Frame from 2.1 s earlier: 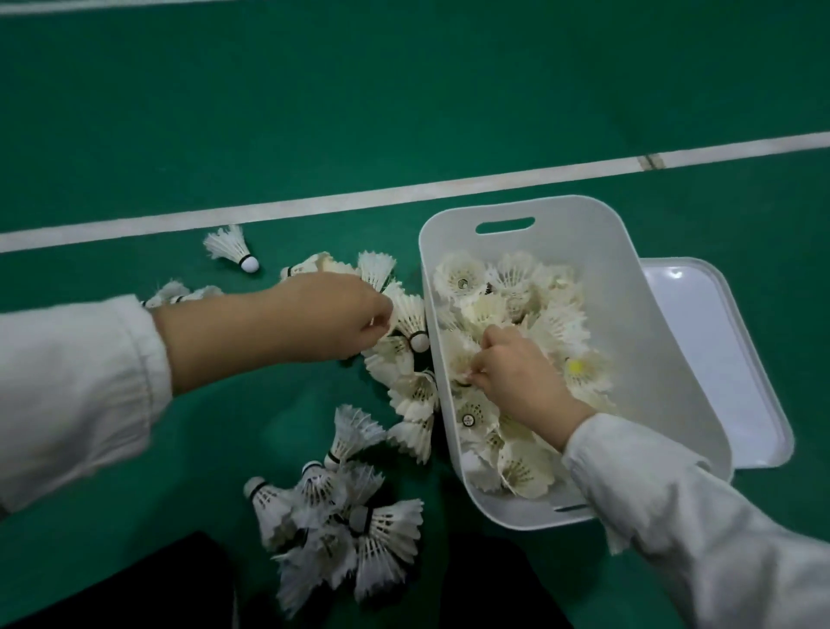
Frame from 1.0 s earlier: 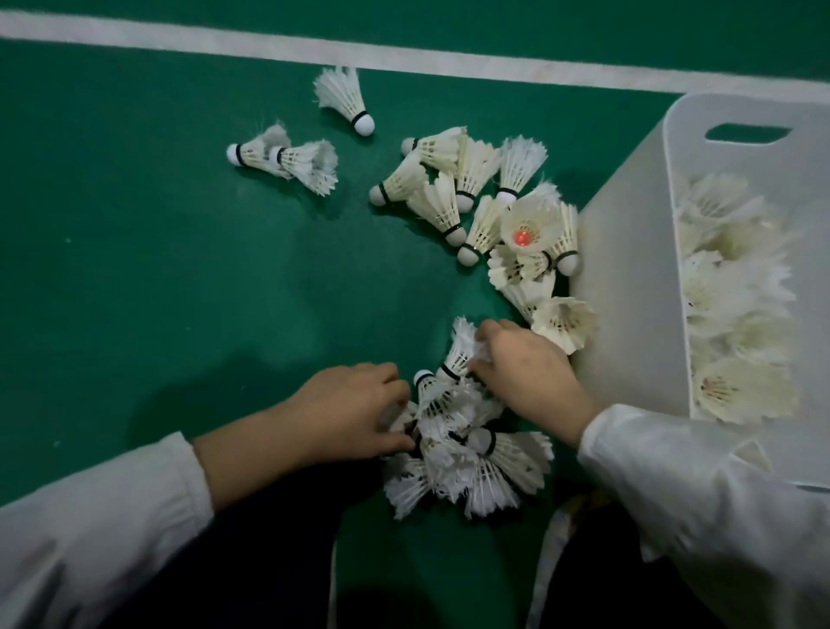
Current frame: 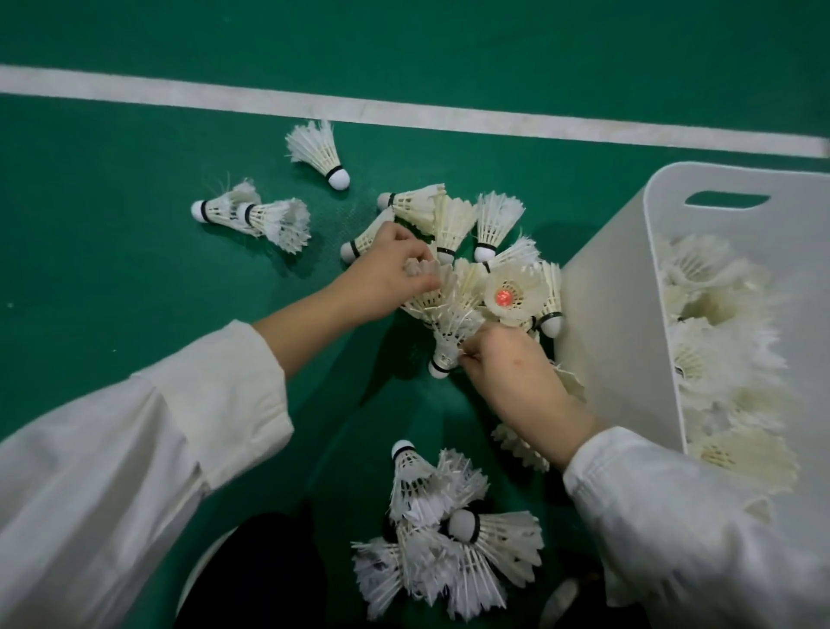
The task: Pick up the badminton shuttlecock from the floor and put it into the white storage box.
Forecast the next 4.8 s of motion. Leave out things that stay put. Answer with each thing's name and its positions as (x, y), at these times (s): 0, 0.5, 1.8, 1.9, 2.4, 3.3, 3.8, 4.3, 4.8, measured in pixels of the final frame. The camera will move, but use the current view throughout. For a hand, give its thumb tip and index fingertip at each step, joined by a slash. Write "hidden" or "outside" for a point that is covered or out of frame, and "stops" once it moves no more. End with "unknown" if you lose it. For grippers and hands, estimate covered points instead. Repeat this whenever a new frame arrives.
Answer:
white feather shuttlecock: (451, 340) (455, 339) outside outside outside stops
white feather shuttlecock: (423, 291) (410, 305) outside outside outside (826, 409) outside outside outside
cream feather shuttlecock: (413, 265) (410, 267) outside (825, 291) outside (768, 440) outside stops
left hand: (444, 280)/(435, 271) (412, 283)/(381, 302) outside/(779, 335) outside/(779, 339) outside/(794, 374) (824, 360)/(780, 364) outside/(793, 352) (789, 341)/(753, 350) (763, 354)/(729, 362)
right hand: (465, 348)/(466, 355) (463, 344)/(468, 351) outside outside outside (790, 467)/(764, 438) outside outside outside

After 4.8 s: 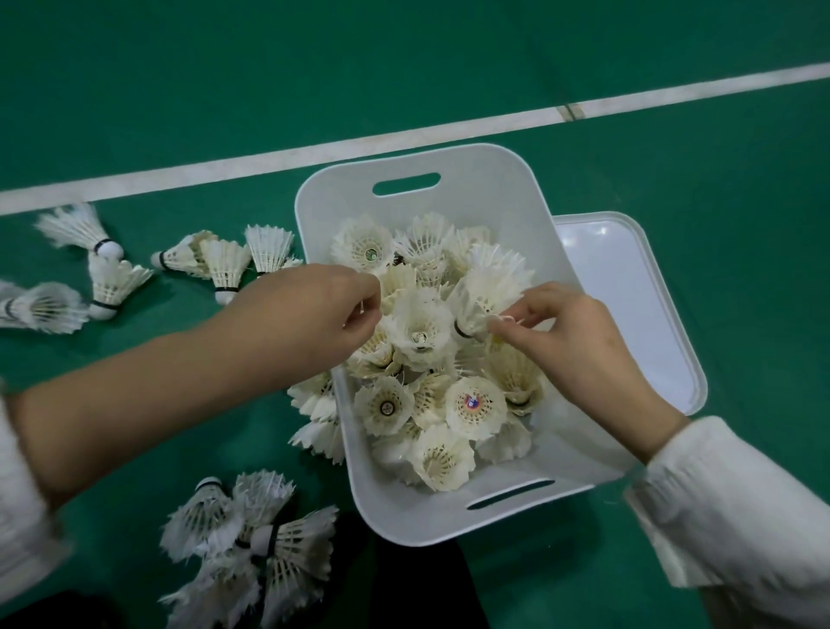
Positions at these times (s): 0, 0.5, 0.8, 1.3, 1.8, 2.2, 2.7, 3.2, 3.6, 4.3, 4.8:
white feather shuttlecock: (480, 303) (478, 346) hidden hidden hidden hidden hidden hidden hidden hidden hidden
cream feather shuttlecock: (114, 285) (114, 285) (114, 285) (114, 285) (97, 289) (140, 297) (129, 298) (129, 299) (125, 302) (371, 219) (471, 392)
white feather shuttlecock: (48, 309) (48, 309) (48, 309) (48, 309) (48, 309) (41, 332) (101, 344) hidden hidden outside (299, 461)
frayed white shuttlecock: outside outside outside outside outside outside outside outside outside (163, 242) (419, 347)
left hand: (383, 306)/(370, 321) (369, 304)/(359, 319) (284, 294)/(284, 295) outside outside outside (45, 377)/(32, 371) outside/(18, 333) outside (118, 276)/(164, 229) (403, 344)/(401, 341)
right hand: (486, 319)/(498, 331) (483, 366)/(477, 353) (401, 302)/(397, 287) (168, 286)/(175, 258) (75, 295)/(88, 252) (128, 300)/(138, 302) (122, 299)/(136, 303) (132, 301)/(144, 305) (124, 301)/(144, 306) (403, 231)/(403, 237) (483, 414)/(472, 404)

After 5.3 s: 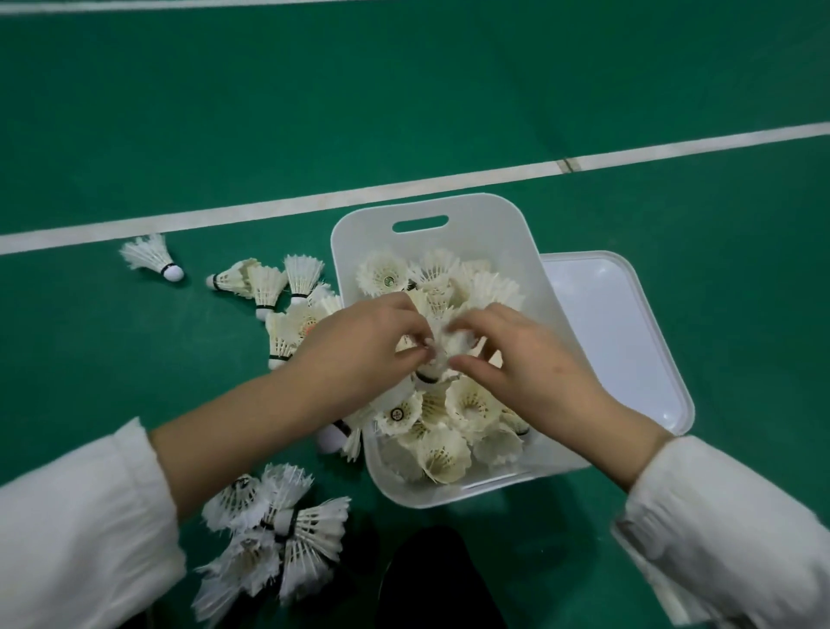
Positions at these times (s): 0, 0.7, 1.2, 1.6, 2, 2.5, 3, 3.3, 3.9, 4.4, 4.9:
white feather shuttlecock: (346, 429) (391, 402) (390, 409) (390, 409) hidden hidden hidden hidden hidden hidden hidden
frayed white shuttlecock: (438, 350) (398, 320) (435, 416) (423, 447) (428, 449) stops
cream feather shuttlecock: (316, 525) (316, 525) (316, 525) (316, 525) (316, 525) (287, 518) (324, 486) (325, 487) (277, 456) (461, 345) (519, 417)
white feather shuttlecock: (235, 503) (235, 503) (235, 503) (235, 503) (245, 491) (220, 488) (225, 466) (235, 550) (185, 532) (275, 412) (392, 429)
white feather shuttlecock: (285, 488) (285, 488) (285, 488) (285, 488) (285, 488) (285, 488) (285, 488) (285, 488) (239, 428) (349, 295) (475, 349)
left hand: (442, 341)/(438, 339) (399, 327)/(398, 323) (382, 344)/(391, 334) (252, 423)/(255, 425) (197, 520)/(230, 486) (220, 535)/(222, 500) (195, 466)/(226, 418) (270, 476)/(267, 453) (220, 446)/(219, 448) (328, 307)/(333, 303) (459, 355)/(460, 353)
right hand: (444, 357)/(435, 324) (415, 400)/(402, 391) (455, 427)/(451, 426) (451, 448)/(444, 456) (287, 523)/(275, 521) (295, 523)/(308, 525) (340, 502)/(335, 502) (339, 504)/(337, 503) (282, 474)/(283, 471) (484, 365)/(485, 367) (551, 429)/(546, 438)

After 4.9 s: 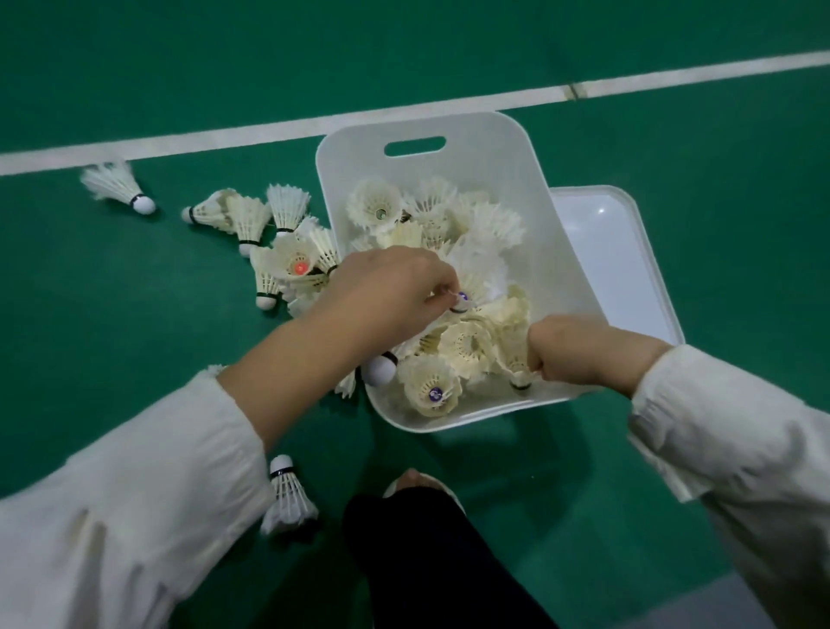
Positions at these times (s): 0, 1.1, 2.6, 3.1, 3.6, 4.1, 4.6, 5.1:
cream feather shuttlecock: (516, 350) (482, 380) hidden hidden hidden hidden hidden hidden
white feather shuttlecock: (389, 359) (394, 338) hidden hidden hidden hidden hidden hidden
white feather shuttlecock: (475, 278) (422, 263) hidden hidden hidden hidden hidden hidden
frayed white shuttlecock: hidden hidden (216, 396) (166, 478) (173, 380) (262, 99) (379, 188) (357, 169)
white feather shuttlecock: (288, 497) (288, 497) (270, 502) (249, 431) (262, 367) (465, 310) (459, 333) (459, 333)
frayed white shuttlecock: (221, 517) (221, 517) (221, 517) (231, 504) (230, 395) (311, 225) (402, 240) (467, 202)
left hand: (460, 280)/(460, 280) (398, 285)/(409, 289) (207, 408)/(209, 402) (230, 498)/(174, 486) (215, 404)/(194, 391) (312, 227)/(298, 164) (396, 246)/(389, 219) (353, 183)/(369, 134)
right hand: (549, 360)/(543, 369) (487, 350)/(490, 343) (269, 526)/(257, 493) (246, 405)/(243, 397) (273, 339)/(264, 329) (483, 284)/(475, 273) (443, 249)/(447, 239) (441, 228)/(459, 231)

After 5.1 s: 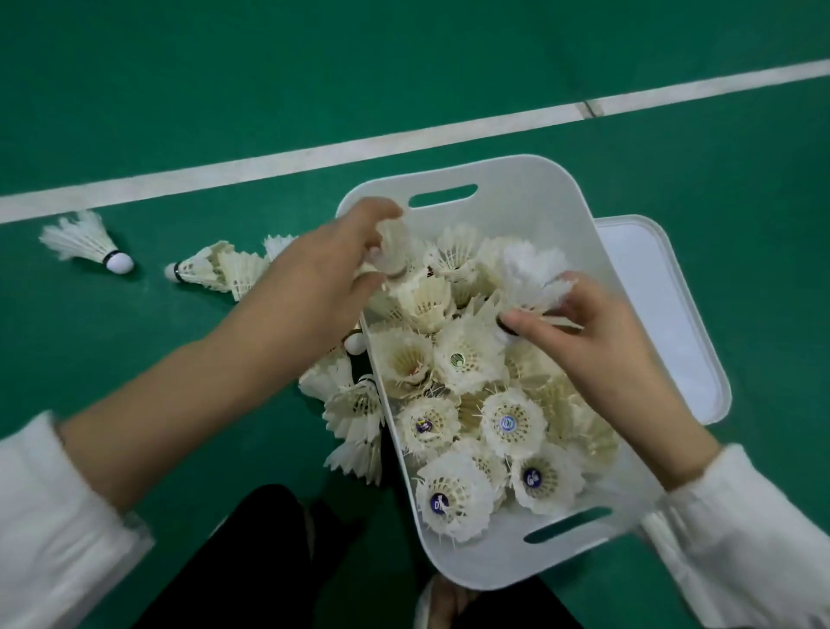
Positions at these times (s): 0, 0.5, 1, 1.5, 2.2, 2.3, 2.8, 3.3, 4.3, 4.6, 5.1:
frayed white shuttlecock: (392, 246) (407, 275) (393, 284) (401, 332) hidden hidden hidden hidden hidden hidden hidden
frayed white shuttlecock: (529, 285) (468, 350) stops
shuttlecock with red dot inside: (303, 325) (303, 325) (303, 325) (303, 325) (168, 397) (165, 414) (157, 400) (151, 388) (345, 351) (346, 362) (352, 359)
cream feather shuttlecock: hidden hidden hidden hidden (253, 347) (261, 348) (234, 321) (227, 309) (480, 261) (483, 268) (488, 270)
cream feather shuttlecock: (201, 267) (201, 267) (201, 267) (201, 267) (201, 267) (201, 267) (199, 261) (185, 272) (441, 244) (439, 267) (511, 201)
left hand: (389, 267)/(408, 208) (387, 299)/(388, 289) (357, 301)/(364, 275) (261, 371)/(263, 345) (156, 387)/(152, 390) (154, 386)/(150, 395) (172, 290)/(218, 245) (174, 290)/(166, 284) (435, 227)/(415, 234) (440, 245)/(421, 249) (465, 211)/(457, 194)
right hand: (496, 313)/(513, 312) (453, 381)/(447, 339) (417, 309)/(423, 298) (395, 337)/(385, 307) (253, 340)/(240, 299) (254, 345)/(248, 298) (225, 317)/(228, 322) (217, 301)/(225, 309) (492, 266)/(473, 262) (483, 280)/(470, 272) (512, 219)/(508, 217)

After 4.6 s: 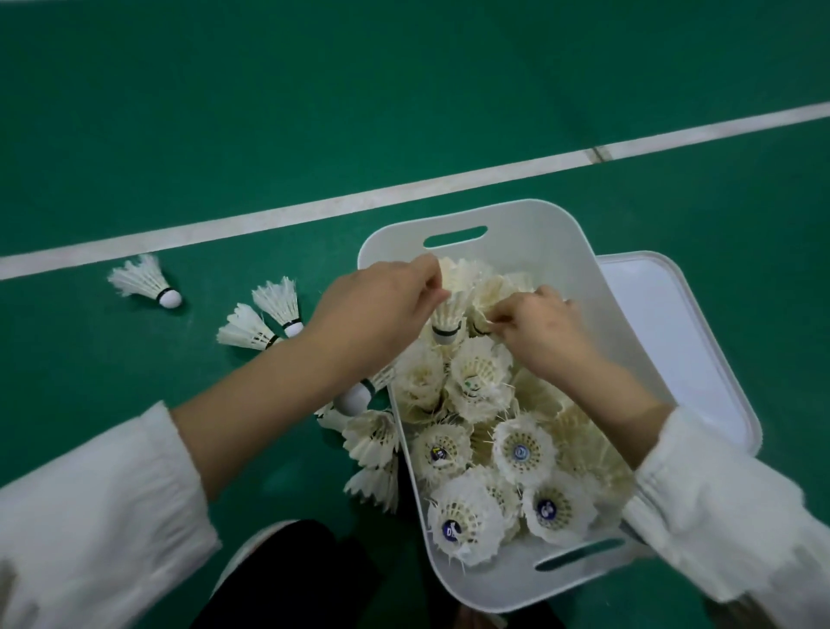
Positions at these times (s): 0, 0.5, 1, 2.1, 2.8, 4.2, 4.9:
shuttlecock with red dot inside: (364, 389) (369, 385) (423, 254) (414, 326) (414, 326) (414, 326) hidden
cream feather shuttlecock: (450, 301) (515, 241) (502, 292) hidden (476, 306) (476, 306) hidden
cream feather shuttlecock: (248, 331) (248, 331) (248, 331) (250, 332) (220, 371) (257, 373) (512, 325)
cream feather shuttlecock: hidden hidden hidden (276, 391) (299, 375) (206, 348) (474, 234)
cream feather shuttlecock: (371, 437) (371, 437) (371, 437) (371, 437) hidden (274, 323) (577, 355)
left hand: (449, 281)/(433, 285) (468, 252)/(462, 237) (412, 279)/(417, 281) (251, 329)/(240, 315) (213, 361)/(210, 348) (238, 389)/(227, 390) (482, 319)/(463, 313)
right hand: (493, 313)/(482, 306) (514, 257)/(512, 256) (500, 285)/(495, 252) (362, 293)/(353, 286) (293, 394)/(294, 389) (285, 319)/(285, 316) (591, 358)/(587, 363)

